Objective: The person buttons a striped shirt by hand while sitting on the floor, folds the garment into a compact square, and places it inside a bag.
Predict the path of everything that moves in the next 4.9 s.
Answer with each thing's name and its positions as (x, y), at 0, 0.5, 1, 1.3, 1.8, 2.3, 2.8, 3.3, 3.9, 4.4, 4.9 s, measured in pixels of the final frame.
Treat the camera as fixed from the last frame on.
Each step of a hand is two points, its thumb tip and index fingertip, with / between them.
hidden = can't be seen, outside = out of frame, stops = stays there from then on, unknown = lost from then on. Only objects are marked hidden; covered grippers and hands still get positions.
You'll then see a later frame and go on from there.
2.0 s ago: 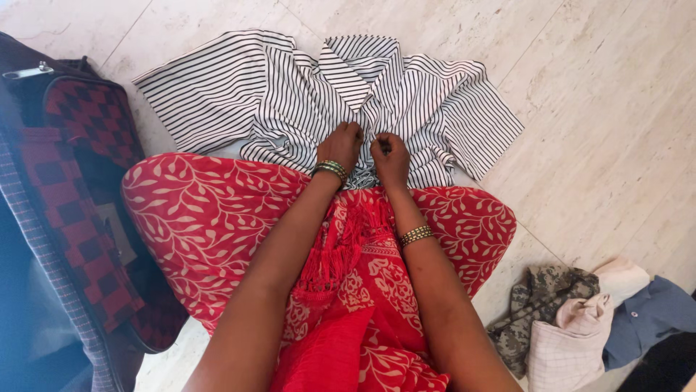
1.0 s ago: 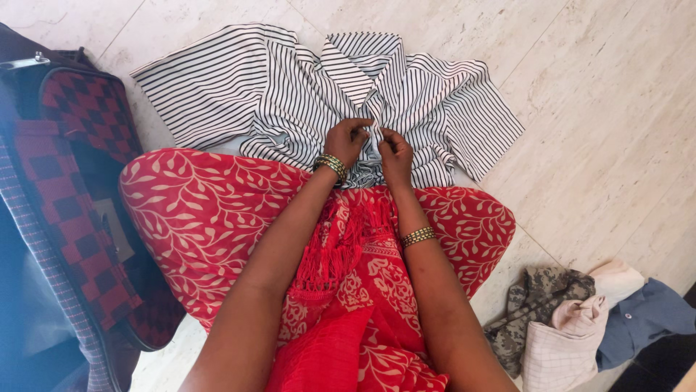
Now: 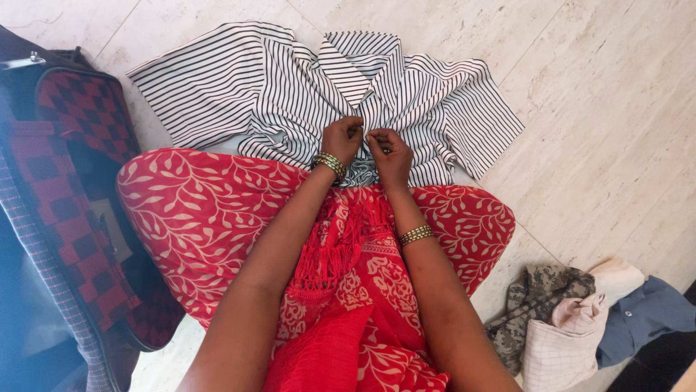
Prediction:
black-and-white striped shirt: (353, 111) (363, 112) (368, 111) (358, 105) (357, 108) (336, 91) (339, 115) (401, 138) (375, 47) (368, 29) (355, 32)
left hand: (360, 130)/(362, 120) (362, 129)/(358, 120) (359, 120)/(354, 107) (269, 77)/(223, 27) (244, 45)/(220, 40) (202, 54)/(203, 54) (76, 34)/(78, 16) outside (343, 107)/(329, 53) (314, 127)/(299, 81) (228, 156)/(205, 141)
right hand: (370, 138)/(372, 135) (367, 139)/(373, 132) (373, 134)/(377, 126) (342, 158)/(346, 145) (312, 188)/(325, 139) (321, 181)/(321, 166) (520, 157)/(523, 149) outside (408, 137)/(435, 104) (402, 145)/(420, 118) (418, 153)/(426, 125)

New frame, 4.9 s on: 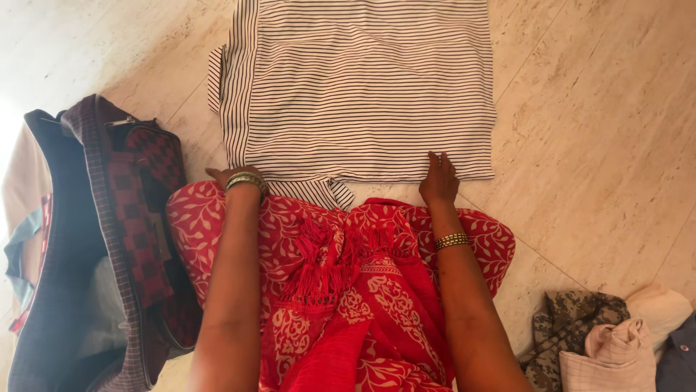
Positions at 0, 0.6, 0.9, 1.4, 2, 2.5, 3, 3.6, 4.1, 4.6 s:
black-and-white striped shirt: (361, 87) (366, 80) (396, 68) stops
left hand: (264, 190)/(247, 181) (310, 137)/(288, 108) (339, 103)/(324, 70) (405, 77)/(394, 45) (359, 75)/(341, 48) (325, 98)/(303, 74) stops
right hand: (429, 178)/(433, 153) (410, 156)/(438, 136) (418, 135)/(442, 118) (421, 111)/(441, 96) (419, 122)/(438, 108) (409, 131)/(432, 113) (343, 106)/(362, 73) (465, 87)/(496, 69) (419, 74)/(446, 46) (429, 80)/(461, 57)

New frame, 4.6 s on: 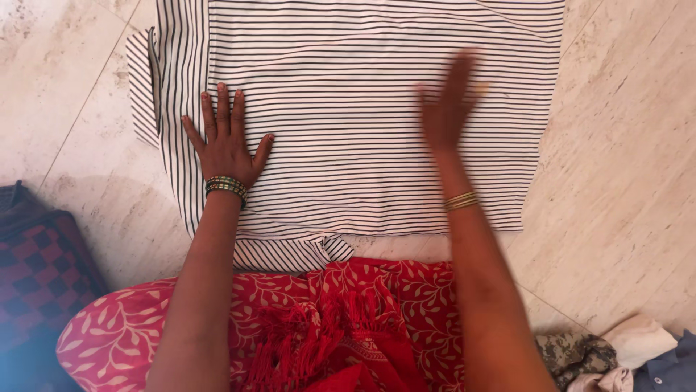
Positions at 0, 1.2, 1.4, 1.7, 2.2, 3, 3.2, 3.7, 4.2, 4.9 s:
black-and-white striped shirt: (364, 93) (364, 93) (364, 93) (364, 93) (364, 93) (365, 103) (366, 109) (366, 125) (364, 164) (367, 112)
left hand: (272, 132)/(236, 91) (277, 124)/(241, 81) (277, 123)/(241, 80) (276, 122)/(240, 79) (275, 119)/(239, 75) (241, 247)/(207, 224) (240, 231)/(211, 220) (219, 221)/(208, 213) (198, 273)/(197, 263) (161, 160)/(161, 146)
right hand: (411, 89)/(456, 58) (490, 140)/(531, 121) (489, 140)/(530, 119) (490, 137)/(531, 117) (491, 135)/(533, 114) (507, 180)/(534, 181) (504, 192)/(531, 193) (513, 199)/(525, 199) (514, 238)/(527, 226) (558, 181)/(554, 173)

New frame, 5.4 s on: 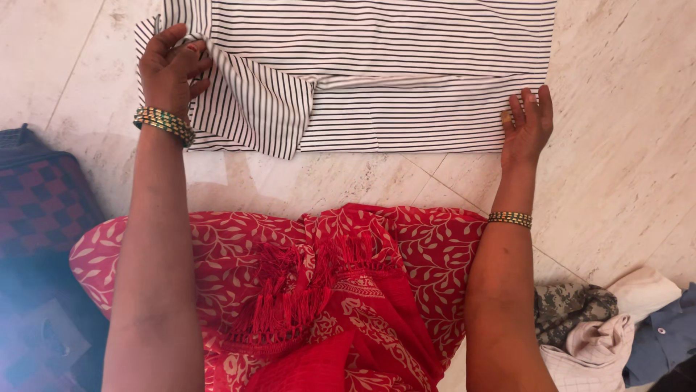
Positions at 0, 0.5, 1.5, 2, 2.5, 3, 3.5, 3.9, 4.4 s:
black-and-white striped shirt: (364, 60) (351, 74) (305, 95) (325, 81) (344, 91) stops
left hand: (189, 49)/(182, 37) (195, 123)/(184, 110) (198, 144)/(195, 138) (293, 128)/(277, 88) stops
right hand: (533, 97)/(541, 87) (460, 123)/(472, 104) (266, 128)/(260, 105) (299, 124)/(306, 89) (402, 113)/(438, 83) (491, 110)/(531, 92) (313, 132)/(337, 92) (295, 130)/(319, 86) (443, 101)/(481, 76)

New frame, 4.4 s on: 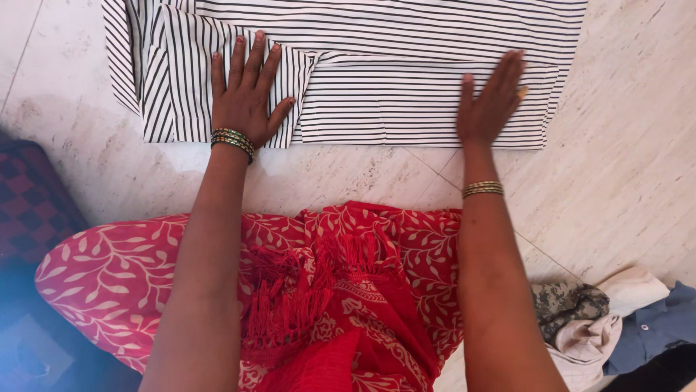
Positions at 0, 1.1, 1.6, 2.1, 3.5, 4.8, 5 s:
black-and-white striped shirt: (348, 57) (348, 57) (355, 74) (363, 92) (357, 126) (344, 129) (344, 129)
left hand: (293, 99)/(275, 46) (259, 7)/outside unknown
right hand: (463, 75)/(508, 50) (540, 79)/(582, 56) unknown

